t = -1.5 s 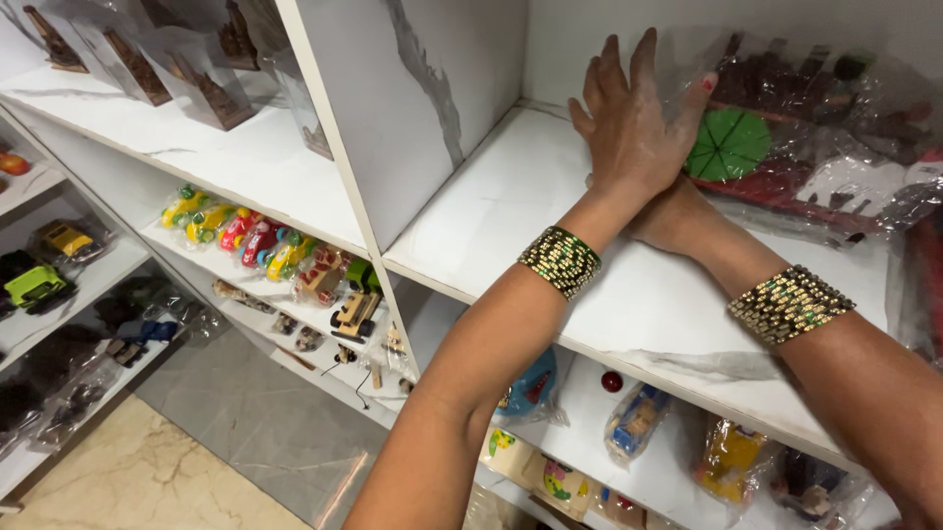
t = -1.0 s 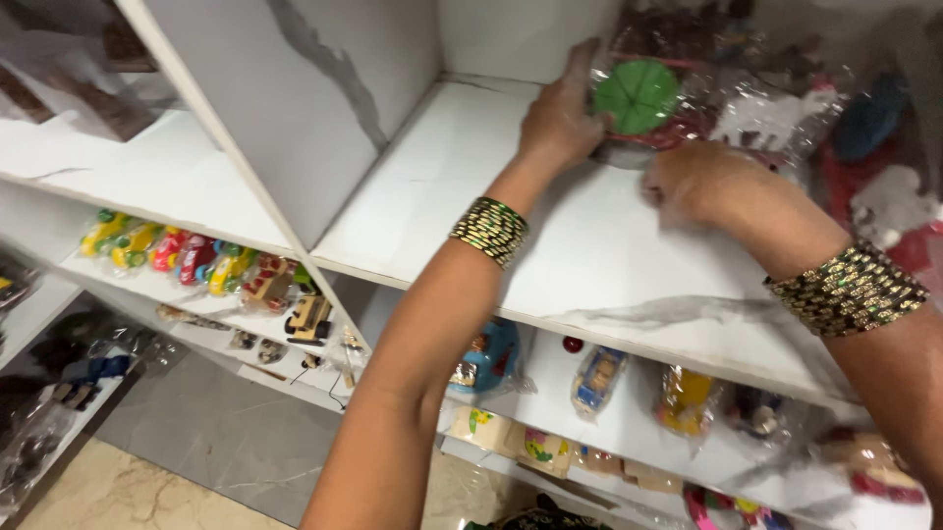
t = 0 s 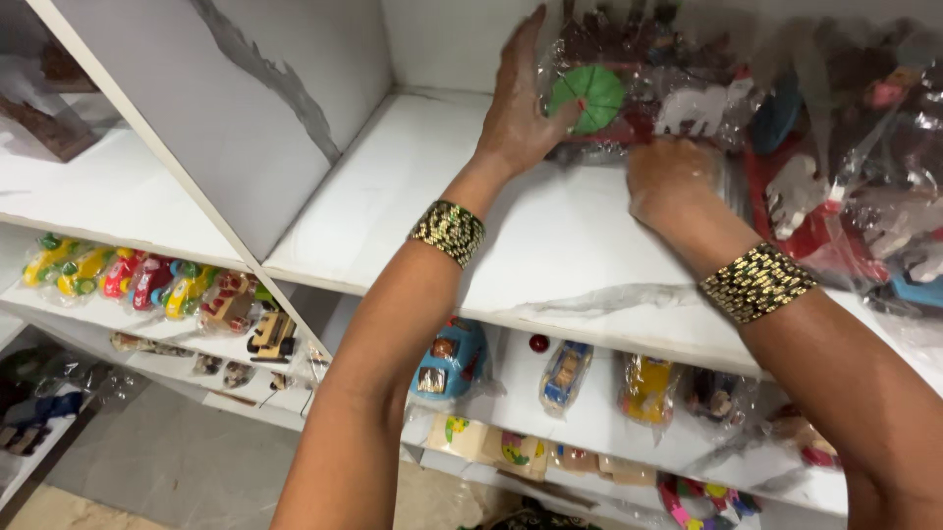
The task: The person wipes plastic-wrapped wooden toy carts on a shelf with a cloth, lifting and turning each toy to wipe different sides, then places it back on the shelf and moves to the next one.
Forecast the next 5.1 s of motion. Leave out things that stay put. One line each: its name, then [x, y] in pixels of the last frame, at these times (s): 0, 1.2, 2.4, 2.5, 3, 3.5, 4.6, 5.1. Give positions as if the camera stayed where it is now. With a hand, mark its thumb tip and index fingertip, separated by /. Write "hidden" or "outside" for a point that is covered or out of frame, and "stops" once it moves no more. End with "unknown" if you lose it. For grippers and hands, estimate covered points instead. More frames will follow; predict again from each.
plastic-wrapped red wooden cart with green wheels: [648, 91] [589, 105] [505, 123] [509, 128] [509, 119] [508, 123] [467, 129] [441, 102]
plastic-wrapped red wooden cart with blue wheels: [825, 162] [825, 162] [825, 162] [825, 162] [800, 172] [766, 167] [569, 150] [671, 154]
crumpled beige cloth: hidden [666, 101] [560, 193] [590, 176] [888, 112] [813, 85] [577, 73] [766, 94]
left hand: [580, 100]/[541, 6] [509, 53]/[463, 14] [530, 87]/[487, 25] [530, 90]/[488, 12] [541, 142]/[517, 30] [531, 159]/[513, 51] [483, 167]/[462, 62] [364, 124]/[411, 40]
right hand: [642, 193]/[640, 172] [650, 118]/[679, 70] [570, 214]/[561, 201] [618, 199]/[600, 190] [826, 144]/outside [737, 145]/[834, 75] [541, 145]/[596, 72] [776, 164]/[773, 85]

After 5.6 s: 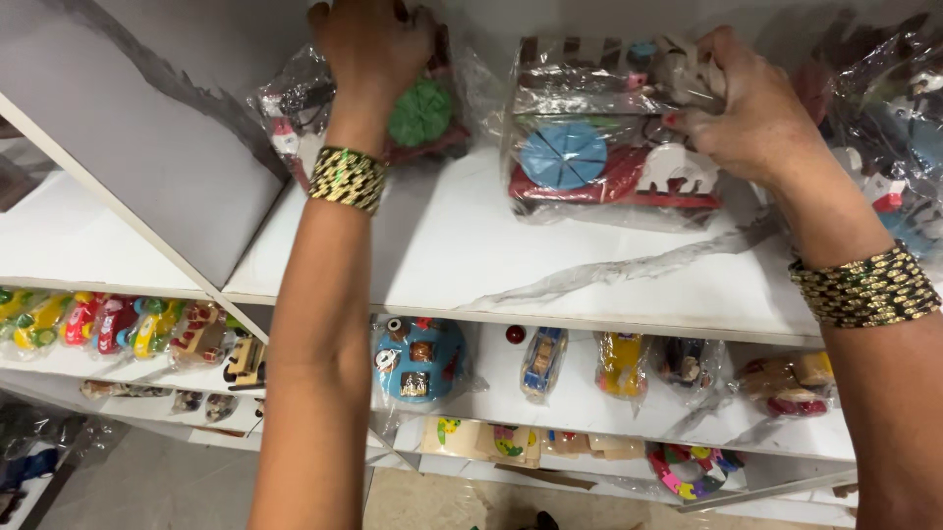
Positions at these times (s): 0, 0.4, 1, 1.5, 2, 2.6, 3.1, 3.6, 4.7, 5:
plastic-wrapped red wooden cart with green wheels: [386, 103] [360, 135] [368, 135] [385, 126] [415, 144] [439, 162] [386, 145] [409, 137] [475, 145] [580, 161]
plastic-wrapped red wooden cart with blue wheels: [616, 135] [603, 135] [573, 135] [608, 126] [628, 108] [520, 94] [450, 76] [431, 96] stops
crumpled beige cloth: [690, 74] [675, 72] [641, 68] [683, 60] [706, 41] [529, 33] [492, 21] hidden [586, 140] [732, 58]
left hand: [416, 18]/[399, 17] [387, 50]/[388, 41] [406, 38]/[400, 35] [418, 26]/[410, 25] [460, 36]/[448, 39] [492, 52]/[476, 60] [422, 48]/[415, 45] [460, 21]/[444, 14] [512, 63]/[467, 29] [539, 178]/[522, 75]
right hand: [676, 120]/[699, 54] [669, 108]/[679, 56] [634, 106]/[653, 57] [685, 99]/[698, 51] [702, 80]/[720, 35] [526, 68]/[515, 17] [484, 30]/[480, 23] unknown

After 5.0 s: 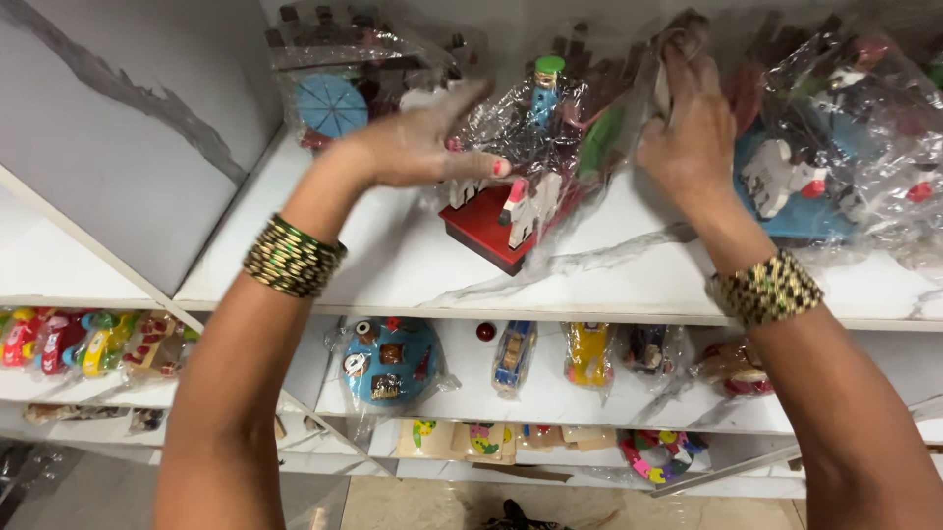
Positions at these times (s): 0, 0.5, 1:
plastic-wrapped red wooden cart with green wheels: [538, 159] [554, 151] [597, 148]
crumpled beige cloth: [675, 59] [616, 141] [685, 132]
left hand: [498, 176]/[478, 76] [558, 152]/[530, 121] [606, 143]/[565, 113]
right hand: [656, 122]/[657, 57] [622, 174]/[608, 147] [658, 176]/[690, 128]

